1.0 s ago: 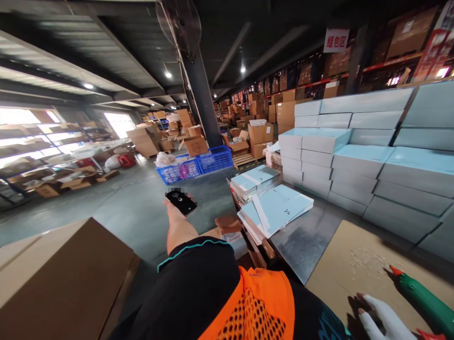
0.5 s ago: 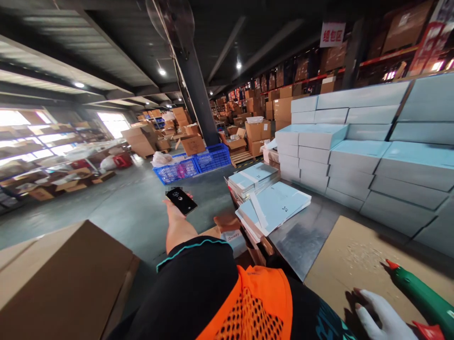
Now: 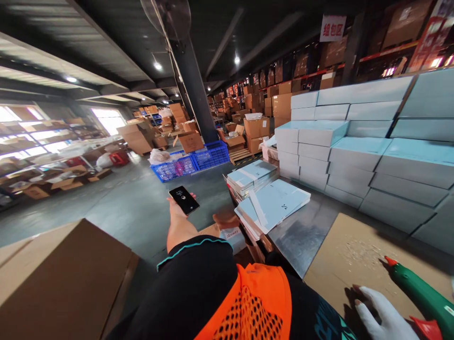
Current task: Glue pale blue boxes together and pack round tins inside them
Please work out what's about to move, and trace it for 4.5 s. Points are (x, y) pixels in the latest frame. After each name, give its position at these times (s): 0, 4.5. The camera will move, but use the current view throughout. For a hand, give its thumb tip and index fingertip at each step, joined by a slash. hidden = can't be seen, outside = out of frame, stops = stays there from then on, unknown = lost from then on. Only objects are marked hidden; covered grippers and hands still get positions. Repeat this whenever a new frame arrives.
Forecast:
pale blue cardboard box: (277, 203) (410, 264)
right hand: (356, 297)/(353, 292) outside/(434, 246)

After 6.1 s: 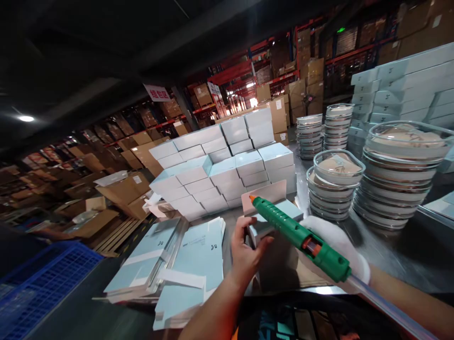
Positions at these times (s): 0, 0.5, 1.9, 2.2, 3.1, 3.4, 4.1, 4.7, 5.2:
green hot glue gun: (304, 240) (325, 208) hidden (325, 238) (325, 238) hidden hidden (310, 224) (300, 242)
pale blue cardboard box: (277, 246) (273, 243) (272, 241) (262, 232) (278, 230) (302, 254) (279, 250) (267, 245) (277, 248)
round tin with clear lid: (338, 169) (338, 169) (338, 169) (336, 167) (345, 186) (304, 244) hidden hidden hidden
left hand: (270, 237)/(255, 222) (259, 232)/(247, 220) (277, 249)/(277, 231) (252, 224)/(245, 198) (257, 249)/(241, 227) (283, 272)/(269, 247) (267, 256)/(258, 235) (247, 235)/(244, 227) (270, 237)/(261, 226)
right hand: (295, 241)/(295, 241) (305, 216)/(307, 220) (287, 246)/(275, 223) (318, 189)/(320, 171) (375, 166)/(372, 168) (316, 211)/(304, 198) (294, 229)/(292, 214) (316, 240)/(315, 223) (293, 248)/(297, 248)

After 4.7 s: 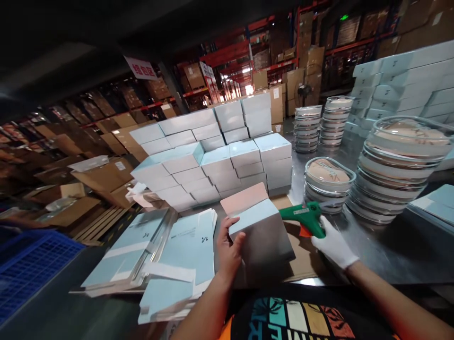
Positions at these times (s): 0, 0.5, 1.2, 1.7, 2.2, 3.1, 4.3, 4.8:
green hot glue gun: (305, 216) (296, 236) (311, 211) (302, 219) stops
pale blue cardboard box: (260, 236) (272, 240) (269, 235) (271, 239) (266, 238) (279, 215) (215, 147) (215, 147)
pale blue cardboard box: (184, 257) (184, 257) (184, 257) (184, 257) (184, 257) (184, 257) (188, 249) (275, 236)
left hand: (242, 229)/(238, 219) (267, 231)/(256, 219) (255, 227)/(249, 217) (258, 230)/(254, 220) (256, 238)/(249, 229) (261, 236)/(262, 225) (181, 242)/(167, 239) (235, 235)/(243, 227)
right hand: (310, 233)/(310, 216) (290, 243)/(293, 243) (305, 212)/(299, 224) (287, 212)/(279, 205) (284, 240)/(279, 229) (293, 220)/(292, 198) (285, 258)/(273, 246) (295, 228)/(273, 207)

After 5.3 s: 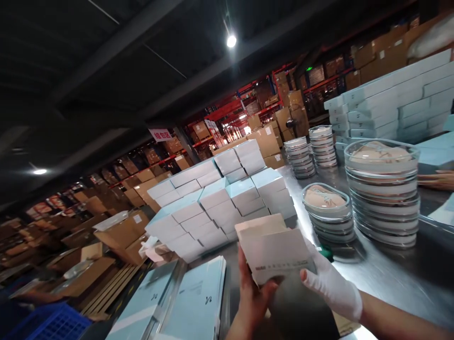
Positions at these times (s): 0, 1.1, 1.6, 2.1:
green hot glue gun: (326, 254) hidden (306, 270) hidden
pale blue cardboard box: (278, 264) (261, 284) (264, 277) (265, 281)
left hand: (272, 272)/(247, 245) (226, 269)/(225, 256) (258, 273)/(247, 256) (248, 268)/(242, 254)

